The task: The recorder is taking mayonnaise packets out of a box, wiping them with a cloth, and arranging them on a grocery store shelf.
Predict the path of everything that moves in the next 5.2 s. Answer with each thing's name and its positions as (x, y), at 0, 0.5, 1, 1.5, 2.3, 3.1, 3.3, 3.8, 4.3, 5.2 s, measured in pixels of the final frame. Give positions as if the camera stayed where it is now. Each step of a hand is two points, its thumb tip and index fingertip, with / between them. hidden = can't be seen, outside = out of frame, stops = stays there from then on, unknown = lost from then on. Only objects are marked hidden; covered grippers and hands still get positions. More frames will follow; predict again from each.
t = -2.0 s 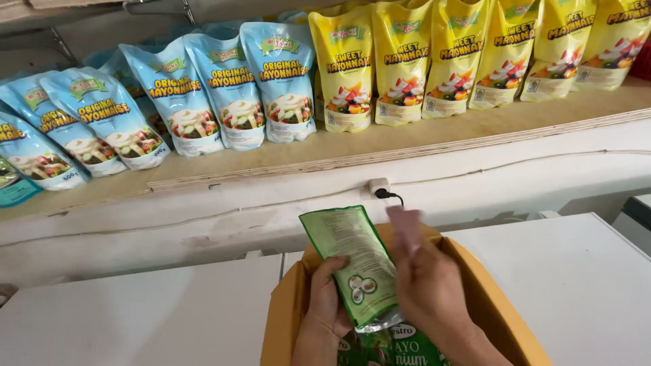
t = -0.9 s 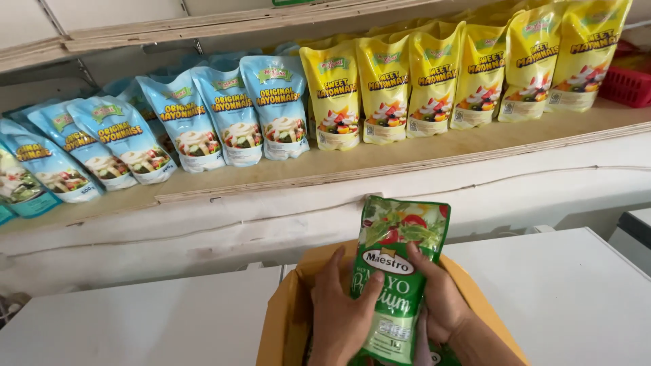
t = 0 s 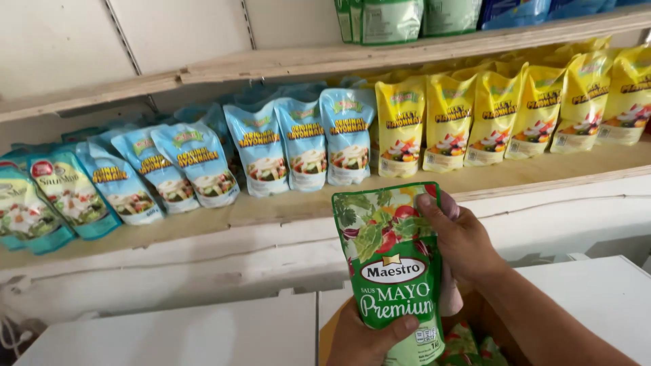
green Maestro mayonnaise pouch: (395, 277) (300, 43) outside outside outside outside (295, 5) (295, 5) hidden hidden
pink cloth: (450, 290) (386, 24) (322, 67) (322, 67) (322, 59) (321, 65) (353, 48) (422, 296) (436, 364) (470, 305)
left hand: (412, 319)/(403, 285) (304, 90)/(304, 78) outside outside/(275, 8) (316, 24)/(289, 25) (303, 54)/(287, 43) (303, 25)/(303, 34) (403, 310)/(392, 319) unknown
right hand: (427, 197)/(409, 205) outside (321, 69)/(323, 56) (321, 72)/(323, 68) (323, 61)/(327, 57) (319, 69)/(322, 56) (338, 52)/(325, 32) (423, 270)/(416, 267) (428, 327)/(424, 321) (472, 270)/(455, 288)

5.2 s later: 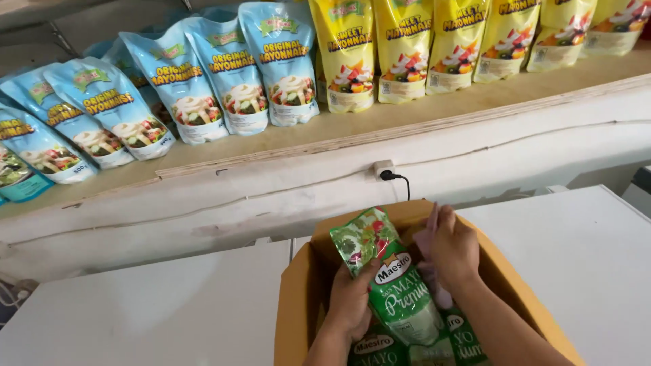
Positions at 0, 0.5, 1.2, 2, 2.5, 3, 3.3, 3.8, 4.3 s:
green Maestro mayonnaise pouch: (392, 280) (372, 251) (384, 246) (326, 284) (362, 286) (348, 283) (361, 281) (389, 266) (387, 271)
pink cloth: (431, 249) (390, 232) (422, 307) (397, 229) (391, 196) (389, 197) (418, 188) (398, 206) (402, 207)
left hand: (375, 259)/(378, 249) (365, 256)/(377, 247) (358, 240)/(390, 233) (327, 232)/(362, 225) (336, 229)/(399, 227) (319, 225)/(395, 228) (345, 230)/(406, 241) (365, 234)/(373, 231) (363, 232)/(385, 233)
right hand: (434, 214)/(418, 233) (378, 234)/(392, 216) (404, 228)/(378, 245) (353, 259)/(343, 224) (382, 193)/(393, 214) (375, 206)/(371, 214) (406, 186)/(401, 205) (388, 211)/(375, 204) (392, 209)/(387, 194)

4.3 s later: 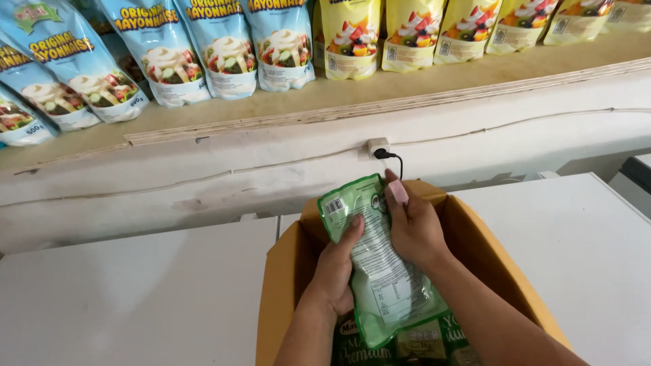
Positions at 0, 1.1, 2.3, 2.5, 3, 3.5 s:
green Maestro mayonnaise pouch: (378, 259) (333, 237) outside outside outside outside
pink cloth: (398, 191) (398, 247) outside outside outside outside
left hand: (355, 218)/(377, 219) (277, 221)/(315, 204) (185, 32)/outside outside outside outside
right hand: (386, 193)/(382, 177) (397, 290)/(388, 255) outside outside outside outside

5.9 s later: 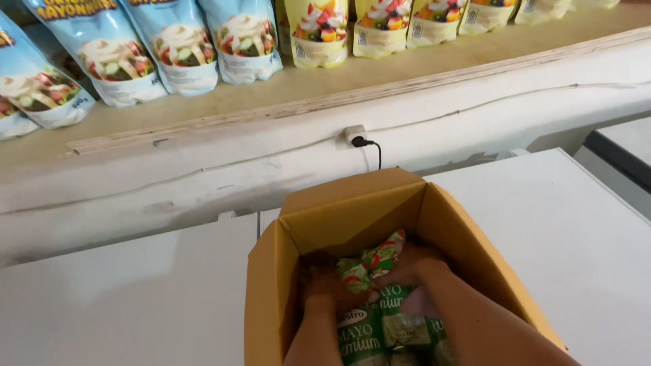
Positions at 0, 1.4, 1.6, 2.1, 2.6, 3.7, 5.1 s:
pink cloth: (419, 302) (431, 303) (429, 309) (382, 301) outside (380, 308) (294, 296)
bunch of green mayonnaise pouches: (381, 310) (394, 312) (393, 303) (344, 232) (173, 338) (186, 354) (186, 354)
bunch of green mayonnaise pouches: hidden hidden hidden (381, 337) (381, 337) (381, 337) (270, 304)
left hand: outside/(340, 331) (366, 272)/(363, 264) (361, 273)/(364, 262) (275, 251)/(272, 227) (31, 351)/(51, 320) (326, 293)/(324, 284) (252, 225)/(250, 211)
right hand: (375, 289)/(387, 252) (403, 264)/(409, 251) (398, 258)/(413, 242) (341, 213)/(372, 173) (80, 318)/(97, 296) (330, 260)/(344, 253) (258, 227)/(239, 176)

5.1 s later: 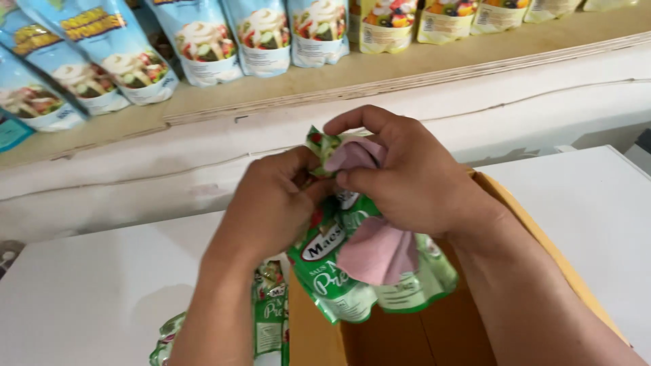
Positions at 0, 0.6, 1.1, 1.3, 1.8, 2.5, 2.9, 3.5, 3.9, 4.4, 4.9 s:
pink cloth: (376, 244) (300, 330) (363, 266) (391, 260) (465, 164) (354, 330) (390, 312) (451, 359) (455, 357) (426, 278) (426, 288)
cardboard box: (448, 290) (448, 290) (446, 267) (472, 266) (576, 247) (496, 221) stops
bunch of green mayonnaise pouches: (356, 249) (251, 329) (236, 327) stops
green Maestro mayonnaise pouch: hidden (268, 321) (274, 295) (274, 295) (274, 295) (264, 273) (355, 275) (383, 299) (382, 290) (382, 311) (380, 308)
left hand: (331, 184)/(326, 173) (251, 290)/(252, 274) (342, 239)/(325, 247) (359, 233)/(348, 216) (457, 199)/(440, 183) (278, 296)/(253, 268) (351, 306)/(351, 273) (368, 318)/(344, 299) (354, 321)/(343, 306) (350, 346)/(350, 319) (371, 361)/(345, 323)
right hand: (345, 181)/(326, 136) (274, 287)/(269, 279) (345, 192)/(348, 198) (388, 185)/(390, 195) (466, 152)/(448, 138) (312, 270)/(316, 267) (387, 257)/(389, 271) (433, 289)/(433, 292) (441, 301)/(442, 303) (421, 284)/(420, 263) (391, 292)/(404, 262)

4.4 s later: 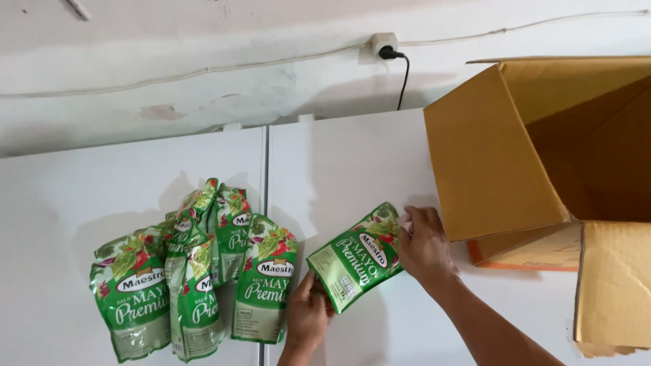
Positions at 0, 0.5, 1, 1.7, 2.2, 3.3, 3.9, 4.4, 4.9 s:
pink cloth: (407, 224) (406, 236) (367, 221) (365, 212) (363, 248) (394, 210) (412, 202) (351, 223) (344, 216)
green Maestro mayonnaise pouch: (358, 258) (356, 255) (351, 251) (356, 243) (362, 232) (349, 237) (353, 214) (353, 240) (350, 248)
left hand: (322, 292)/(323, 266) (342, 307)/(317, 269) (335, 301)/(309, 263) (346, 289)/(319, 265) (346, 285)/(316, 255) (344, 291)/(316, 266) (334, 245)/(333, 246) (317, 261)/(328, 266) (320, 267)/(327, 261)
right hand: (401, 230)/(401, 209) (369, 239)/(385, 209) (339, 237)/(352, 205) (332, 232)/(338, 228) (334, 256)/(358, 224) (358, 212)/(380, 192) (413, 212)/(415, 195) (334, 241)/(330, 223) (339, 231)/(339, 212)

